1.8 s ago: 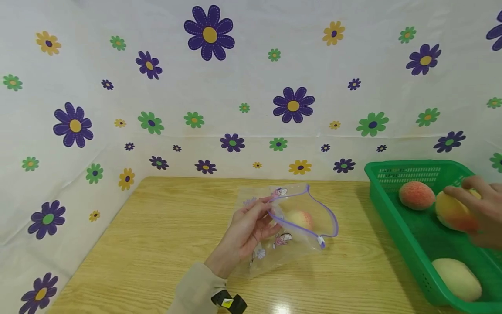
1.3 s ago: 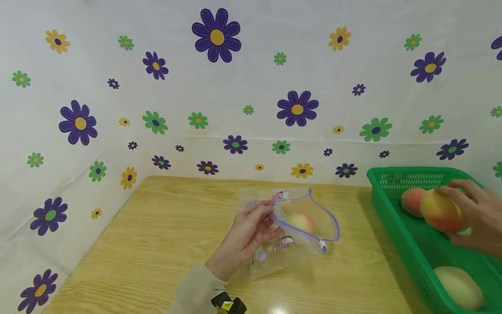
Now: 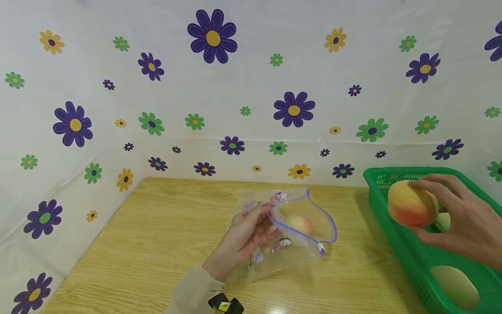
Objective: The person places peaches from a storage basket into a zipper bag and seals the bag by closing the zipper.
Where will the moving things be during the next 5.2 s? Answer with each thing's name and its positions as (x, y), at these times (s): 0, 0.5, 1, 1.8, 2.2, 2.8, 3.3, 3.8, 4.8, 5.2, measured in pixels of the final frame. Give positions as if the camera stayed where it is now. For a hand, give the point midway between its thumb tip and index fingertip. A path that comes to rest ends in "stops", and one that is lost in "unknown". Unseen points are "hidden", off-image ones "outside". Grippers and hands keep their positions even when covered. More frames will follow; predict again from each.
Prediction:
yellow peach with red blush: (412, 203) (395, 200) (380, 199) (366, 202) (358, 204) (347, 207) (336, 212) (322, 219) (305, 236) (306, 234)
right hand: (395, 205) (379, 205) (364, 203) (350, 205) (340, 207) (331, 209) (320, 215) (306, 220) (291, 237) (291, 235)

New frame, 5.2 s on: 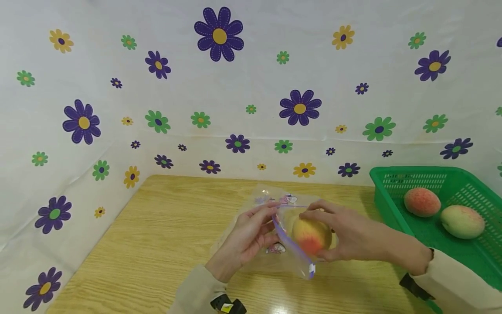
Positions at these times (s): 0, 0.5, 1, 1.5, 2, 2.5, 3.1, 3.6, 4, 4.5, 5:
clear zipper bag with purple zip: (280, 236) (282, 237) (281, 238) (279, 238) (280, 238) (280, 236) (276, 232) (281, 228) (281, 218) (284, 228) (287, 231)
yellow peach with red blush: (311, 233) (312, 228) (313, 241) (311, 247) (308, 233) (304, 241) (297, 242) (287, 244) (279, 238) (286, 246) (286, 247)
left hand: (268, 203) (269, 203) (270, 203) (268, 203) (271, 206) (270, 207) (260, 203) (258, 189) (256, 174) (267, 197) (268, 208)
right hand: (296, 233) (296, 229) (296, 239) (293, 243) (293, 234) (288, 243) (293, 239) (298, 225) (295, 211) (296, 223) (301, 223)

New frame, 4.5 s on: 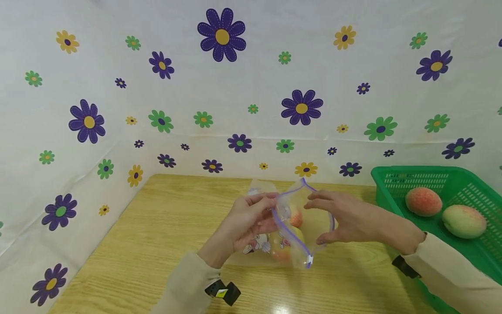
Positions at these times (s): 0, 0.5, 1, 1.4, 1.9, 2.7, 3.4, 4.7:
left hand: (269, 196) (270, 207) (269, 206) stops
right hand: (298, 221) (302, 222) (311, 224) (325, 220) (336, 217) (352, 214) (371, 216) (409, 237)

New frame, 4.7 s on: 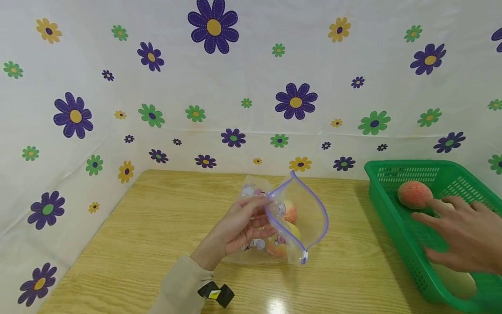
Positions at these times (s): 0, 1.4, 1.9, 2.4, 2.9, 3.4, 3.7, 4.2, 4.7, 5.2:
pale peach with speckled red side: (455, 280) hidden hidden (446, 237) (444, 235) (446, 230) (448, 227) (445, 213) (437, 207) (427, 205)

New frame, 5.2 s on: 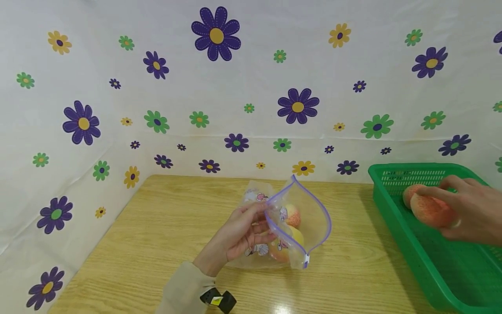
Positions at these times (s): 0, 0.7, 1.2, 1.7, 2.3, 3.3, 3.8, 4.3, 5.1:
pale peach with speckled red side: (432, 208) (409, 208) (386, 203) (364, 203) (336, 206) (303, 221) (300, 217) stops
right hand: (411, 207) (387, 212) (367, 210) (345, 211) (318, 214) (288, 226) (287, 220) stops

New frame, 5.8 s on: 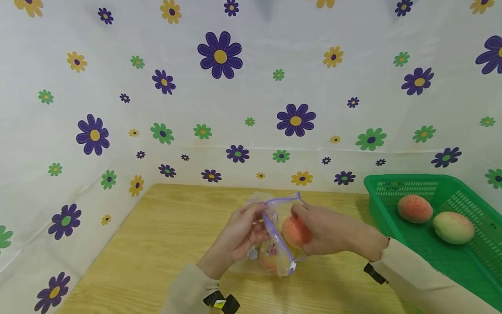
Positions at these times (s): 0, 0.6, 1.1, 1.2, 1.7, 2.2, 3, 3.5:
clear zipper bag with purple zip: (272, 235) (271, 221) (276, 231) stops
yellow peach with red blush: (274, 256) (271, 243) (275, 251) (276, 251) stops
pale peach with speckled red side: (296, 230) (289, 209) (298, 221) stops
left hand: (258, 203) (252, 186) (262, 203) (262, 205) (260, 208) (257, 209) stops
right hand: (286, 228) (284, 215) (288, 228) (288, 228) (298, 226) (315, 220) (350, 212) (367, 210)

